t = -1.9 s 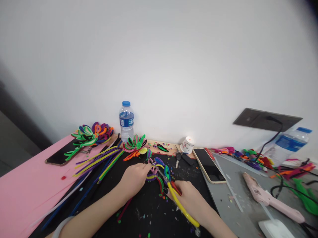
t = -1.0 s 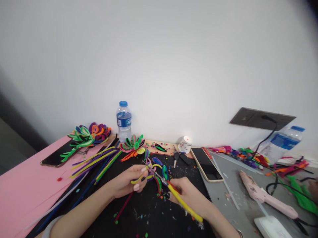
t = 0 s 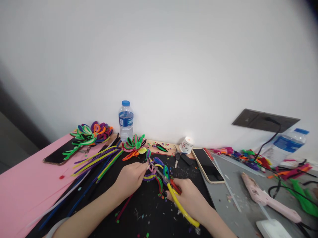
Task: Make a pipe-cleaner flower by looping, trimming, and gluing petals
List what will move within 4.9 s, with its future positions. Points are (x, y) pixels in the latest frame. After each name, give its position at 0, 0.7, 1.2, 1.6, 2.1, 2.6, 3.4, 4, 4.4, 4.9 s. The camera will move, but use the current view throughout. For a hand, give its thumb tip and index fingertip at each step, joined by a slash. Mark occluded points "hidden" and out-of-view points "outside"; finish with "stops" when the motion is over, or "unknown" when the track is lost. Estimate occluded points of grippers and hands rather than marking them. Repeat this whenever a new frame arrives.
scissors with red and yellow handles: (169, 185) (170, 186) (171, 189) (171, 195) (171, 183) (169, 185) (169, 186) (173, 184) (172, 194) (171, 187)
yellow and purple pipe-cleaner petal: (145, 169) (145, 173) (137, 183) (134, 189) (145, 165) hidden hidden (141, 176) (132, 182) (135, 173)
left hand: (145, 168)/(149, 168) (149, 167)/(148, 179) (146, 174)/(140, 183) (142, 181)/(135, 192) (146, 164)/(145, 173) (147, 170)/(148, 173) (147, 169)/(147, 173) (148, 167)/(147, 177) (140, 179)/(134, 188) (142, 170)/(139, 178)
right hand: (168, 194)/(177, 196) (169, 193)/(177, 198) (171, 200)/(180, 200) (171, 211)/(181, 202) (171, 196)/(179, 191) (168, 195)/(178, 198) (169, 194)/(177, 199) (172, 194)/(181, 196) (172, 207)/(182, 202) (171, 203)/(178, 195)

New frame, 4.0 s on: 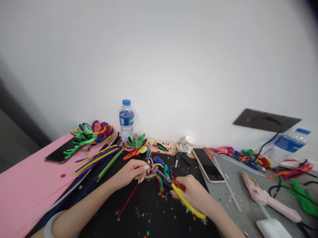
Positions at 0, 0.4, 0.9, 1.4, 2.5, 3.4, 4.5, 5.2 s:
scissors with red and yellow handles: (173, 183) (173, 193) (171, 186) (170, 184) (171, 183) (168, 184) stops
yellow and purple pipe-cleaner petal: (141, 175) (133, 180) (136, 172) hidden (145, 168) hidden hidden hidden
left hand: (148, 166)/(147, 176) (141, 178)/(135, 187) (143, 169)/(139, 177) (147, 166)/(148, 170) (147, 165)/(149, 174) (146, 165)/(148, 166) stops
right hand: (173, 193)/(181, 195) (172, 206)/(182, 201) (171, 202)/(179, 194) (170, 196)/(178, 193) (171, 192)/(178, 196) (167, 195)/(175, 191) (166, 191)/(174, 193) (165, 194)/(173, 193)

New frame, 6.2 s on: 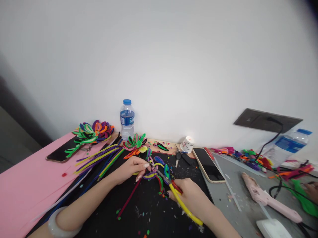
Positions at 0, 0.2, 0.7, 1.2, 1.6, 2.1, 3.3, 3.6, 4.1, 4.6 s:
scissors with red and yellow handles: (171, 184) (172, 186) (172, 190) (174, 177) (171, 180) (170, 181) stops
yellow and purple pipe-cleaner petal: (141, 171) (137, 173) (133, 180) (143, 160) (142, 165) (146, 169) (145, 168) (145, 168) (146, 164) (149, 162)
left hand: (148, 165)/(147, 174) (146, 168)/(146, 175) (141, 173)/(136, 182) (146, 156)/(147, 162) (147, 157)/(146, 163) (151, 161)/(150, 168) (148, 158)/(148, 167) (148, 158)/(148, 167) (153, 164)/(150, 159) (146, 162)/(149, 159)
right hand: (171, 192)/(178, 197) (172, 196)/(180, 198) (171, 202)/(181, 199) (173, 189)/(179, 184) (170, 192)/(177, 187) (168, 191)/(174, 191) (168, 193)/(172, 193) (168, 193)/(172, 194) (168, 189)/(174, 196) (167, 191)/(173, 199)

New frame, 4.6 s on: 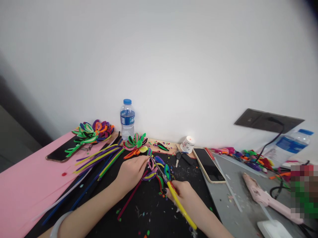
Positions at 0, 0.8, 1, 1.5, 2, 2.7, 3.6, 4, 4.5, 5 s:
right hand: (167, 191)/(173, 199) (166, 193)/(172, 192) (167, 190)/(173, 194) (166, 192)/(172, 194) (166, 191)/(171, 196) (168, 192)/(174, 191) (169, 193)/(174, 187) (171, 189)/(175, 190) (170, 190)/(175, 189) (171, 190)/(174, 192)

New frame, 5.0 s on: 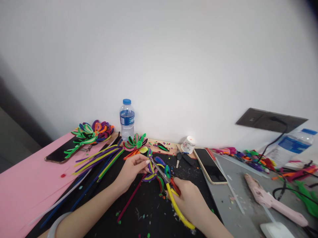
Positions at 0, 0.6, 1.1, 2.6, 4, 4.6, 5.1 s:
yellow and purple pipe-cleaner petal: (150, 167) (148, 167) (148, 167) (150, 163) (142, 172) (148, 164) (148, 169)
left hand: (150, 161)/(149, 162) (149, 159)/(150, 161) (148, 160)/(149, 162) (149, 165)/(149, 165) (150, 162)/(148, 166) (152, 161)/(152, 162) (153, 164)/(154, 169)

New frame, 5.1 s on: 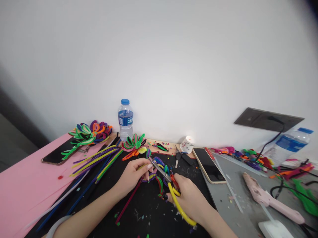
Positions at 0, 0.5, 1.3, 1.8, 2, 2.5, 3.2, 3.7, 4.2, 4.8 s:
scissors with red and yellow handles: (171, 182) (172, 183) (180, 168) (181, 168) (181, 168) (181, 168) (181, 168) (178, 169) (177, 176) (171, 179)
yellow and purple pipe-cleaner petal: (147, 170) (149, 171) (153, 171) (156, 185) (160, 183) (161, 182) (162, 187) (155, 175) (153, 168) (146, 168)
left hand: (152, 165)/(153, 170) (153, 167)/(153, 173) (154, 167)/(155, 172) (161, 181)/(163, 173) (162, 182)/(165, 181) (158, 178)/(153, 192) (163, 185)/(160, 196) (158, 176)/(160, 178) (154, 169)/(151, 178) (150, 169)/(152, 178)
right hand: (170, 195)/(175, 189) (170, 191)/(178, 192) (181, 176)/(185, 176) (173, 187)/(172, 184) (170, 186)/(171, 198) (171, 184)/(174, 193) (169, 188)/(166, 187) (186, 180)/(183, 170) (177, 184)/(182, 181) (175, 185)/(178, 181)

